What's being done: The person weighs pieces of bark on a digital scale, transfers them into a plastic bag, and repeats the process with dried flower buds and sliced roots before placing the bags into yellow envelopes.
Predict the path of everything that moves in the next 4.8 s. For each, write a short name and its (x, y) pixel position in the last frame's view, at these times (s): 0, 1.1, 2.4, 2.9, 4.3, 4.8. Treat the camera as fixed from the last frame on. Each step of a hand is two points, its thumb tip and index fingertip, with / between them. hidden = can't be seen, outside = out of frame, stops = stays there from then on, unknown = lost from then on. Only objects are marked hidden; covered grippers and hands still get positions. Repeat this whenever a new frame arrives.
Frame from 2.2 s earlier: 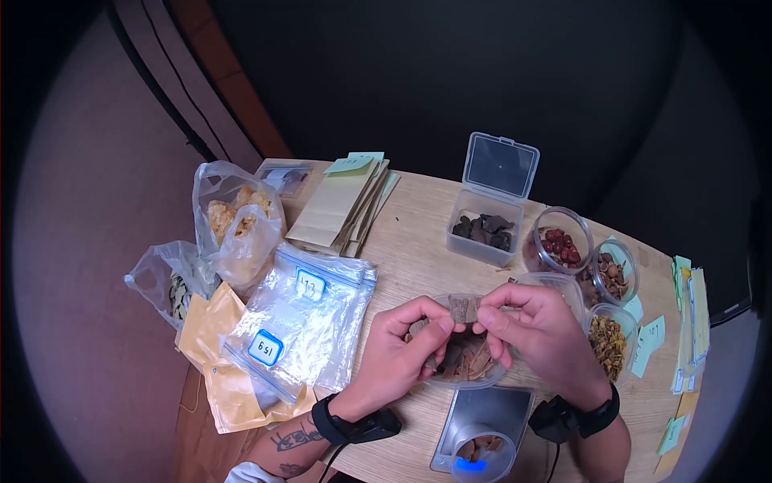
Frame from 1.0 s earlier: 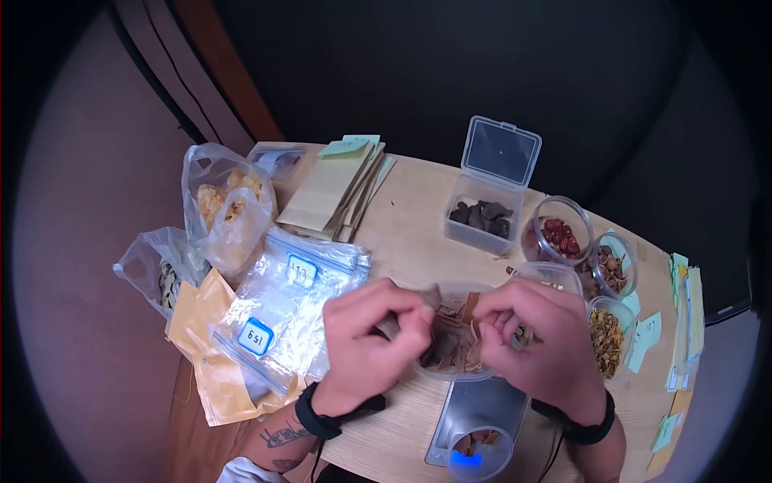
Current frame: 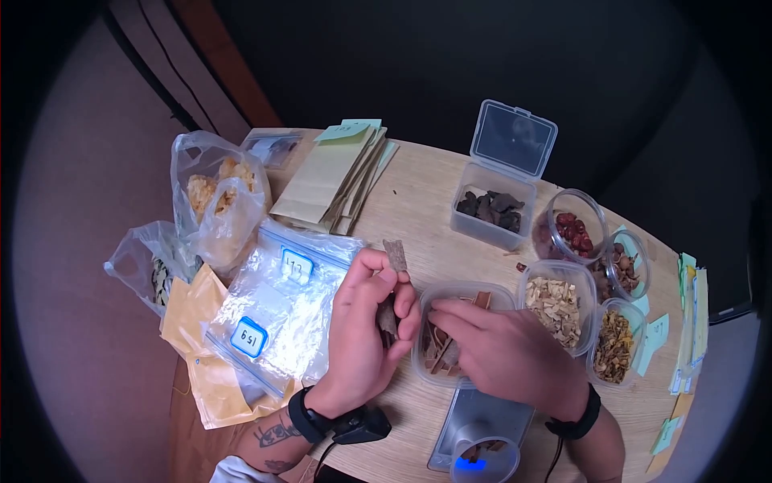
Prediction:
handful of brown bark pieces: (393, 268) (442, 287) (422, 272) (432, 278) (438, 280) (441, 283)
left hand: (387, 264)/(394, 274) (433, 297)/(436, 309) (414, 282)/(417, 295) (424, 288)/(426, 298) (430, 288)/(433, 303) (433, 290)/(436, 305)
right hand: (467, 347)/(456, 330) (486, 311)/(475, 305) (466, 364)/(441, 345) (473, 357)/(461, 345) (460, 355)/(450, 347) (458, 365)/(449, 356)

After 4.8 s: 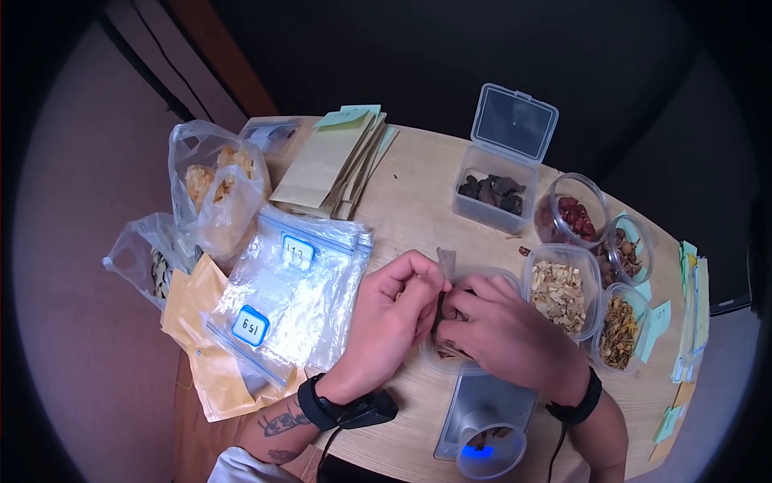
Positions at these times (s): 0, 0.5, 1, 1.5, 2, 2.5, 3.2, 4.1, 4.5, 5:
handful of brown bark pieces: (445, 264) (456, 274) (469, 292) (472, 287) (475, 288) (472, 287) (460, 284) (465, 291) (376, 234) (392, 240)
small brown bark piece: hidden (481, 297) (493, 299) (534, 459) hidden hidden hidden hidden hidden hidden
left hand: (437, 272)/(440, 287) (447, 282)/(450, 297) (459, 306)/(461, 314) (459, 299)/(465, 311) (463, 298)/(467, 312) (462, 297)/(467, 309) (447, 299)/(455, 313) (451, 302)/(456, 316) (371, 244)/(380, 254) (387, 249)/(395, 259)
right hand: (463, 350)/(454, 340) (492, 285)/(487, 281) (501, 285)/(502, 270) (549, 457)/(553, 455) (534, 477)/(537, 476) (601, 360)/(596, 357) (590, 360)/(583, 356) (589, 360)/(586, 356) (541, 355)/(537, 338) (467, 338)/(457, 318)

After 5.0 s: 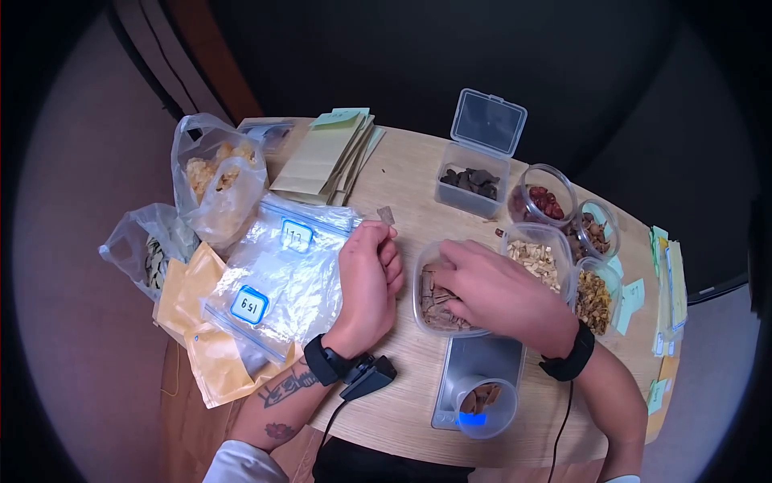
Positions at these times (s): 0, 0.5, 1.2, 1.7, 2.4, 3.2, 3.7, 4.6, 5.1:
handful of brown bark pieces: (386, 217) (395, 220) (400, 221) (399, 219) (404, 219) (400, 239) (402, 248) (397, 257) (398, 259)
left hand: (382, 225)/(388, 233) (390, 229)/(396, 238) (395, 228)/(400, 239) (394, 227)/(398, 237) (399, 229)/(405, 241) (396, 224)/(395, 242) (398, 225)/(392, 245) (406, 226)/(406, 242) (412, 229)/(410, 245)
right hand: (455, 304)/(444, 285) (475, 279)/(464, 274) (455, 289)/(442, 280) (451, 280)/(447, 274) (519, 321)/(514, 312) (592, 331)/(585, 323) (594, 342)/(585, 334) (535, 413)/(542, 373) (478, 435)/(524, 394)

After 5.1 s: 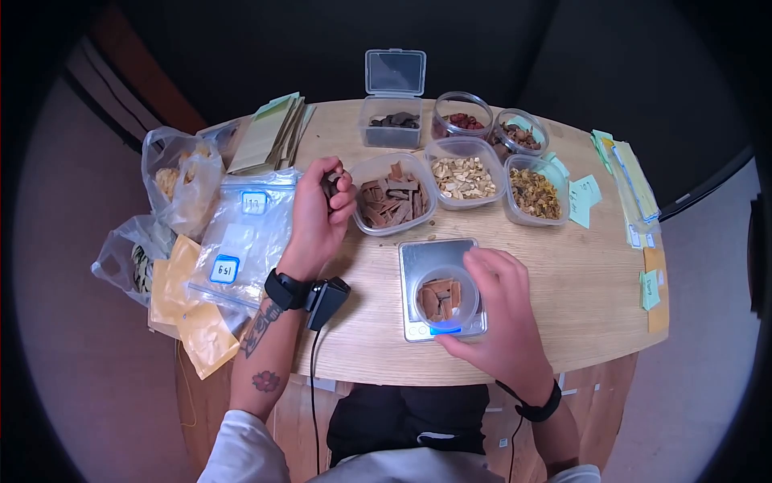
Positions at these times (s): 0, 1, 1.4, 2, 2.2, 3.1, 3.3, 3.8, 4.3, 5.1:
clear plastic weighing cup: (446, 298) (449, 273) (449, 273) (456, 265) (452, 268) stops
handful of brown bark pieces: (329, 184) (318, 180) (323, 181) (324, 185) (324, 185) (321, 183) (316, 184) (309, 184) (308, 185) hidden
left hand: (334, 157)/(336, 170) (317, 155)/(332, 156) (320, 154)/(339, 158) (321, 154)/(337, 161) (321, 154)/(340, 161) (320, 155)/(336, 158) (315, 156)/(328, 157) (313, 159)/(316, 166) (307, 159)/(316, 161) (390, 123)/(386, 159)
right hand: (450, 334)/(465, 260) (514, 183)/(511, 193) (472, 301)/(448, 230) (457, 300)/(433, 225) (451, 309)/(429, 231) (486, 215)/(480, 206) (488, 211)/(484, 207) (484, 213)/(481, 211) (480, 216)/(478, 214) (485, 217)/(478, 216)

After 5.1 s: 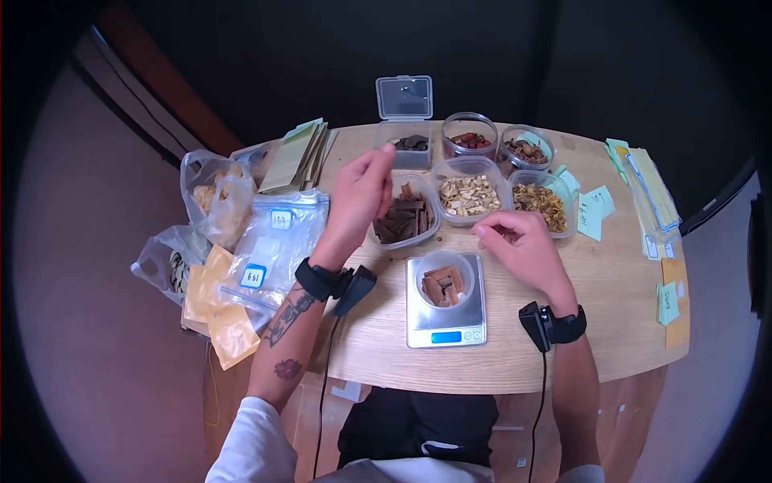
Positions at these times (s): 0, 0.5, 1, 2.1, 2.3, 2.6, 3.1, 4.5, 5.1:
clear zip bag labeled 15g: (264, 261) (264, 261) (264, 261) (264, 261) (264, 261) (262, 267) (274, 292) (304, 338) (302, 367)
left hand: (389, 149)/(387, 182) (424, 170)/(410, 183) (305, 237)/(290, 224) (269, 310)/(260, 284) (267, 309)/(256, 284) (253, 302)/(249, 291) (261, 332)/(259, 320) (308, 366)/(304, 363) (311, 400)/(296, 402)
right hand: (480, 232)/(475, 231) (480, 231)/(471, 236) (493, 225)/(485, 228) (481, 231)/(476, 231) (485, 229)/(478, 230) (549, 255)/(540, 257) (283, 345)/(281, 331) (342, 371)/(352, 369) (333, 394)/(321, 375)

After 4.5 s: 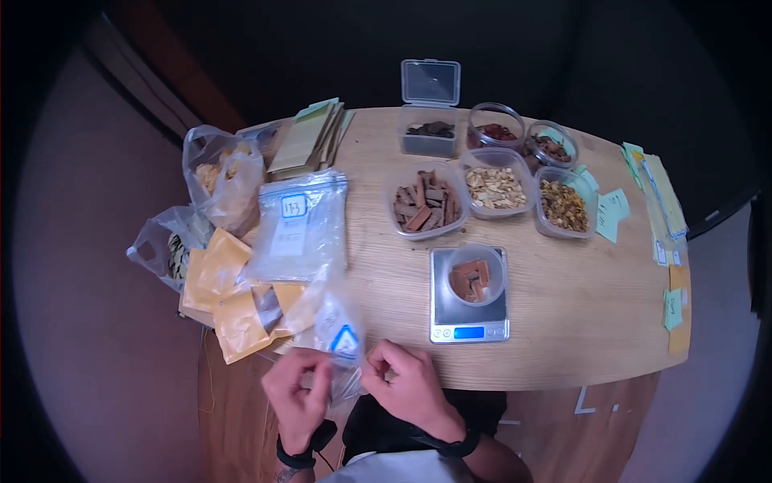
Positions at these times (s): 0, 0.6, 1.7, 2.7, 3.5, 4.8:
clear plastic weighing cup: (474, 277) (474, 277) (474, 277) (474, 277) (474, 277) (478, 293)
clear zip bag labeled 15g: (332, 338) (376, 386) (360, 387) (367, 417) (367, 400) (348, 389)
left hand: (326, 364)/(321, 360) (336, 404)/(317, 406) (373, 425)/(326, 312) (343, 326)/(364, 315) (333, 309)/(331, 328) (373, 350)/(363, 345)
right hand: (362, 369)/(373, 366) (357, 395)/(346, 377) (393, 384)/(376, 367) (406, 333)/(394, 326) (522, 336)/(529, 303) (472, 340)/(484, 255)

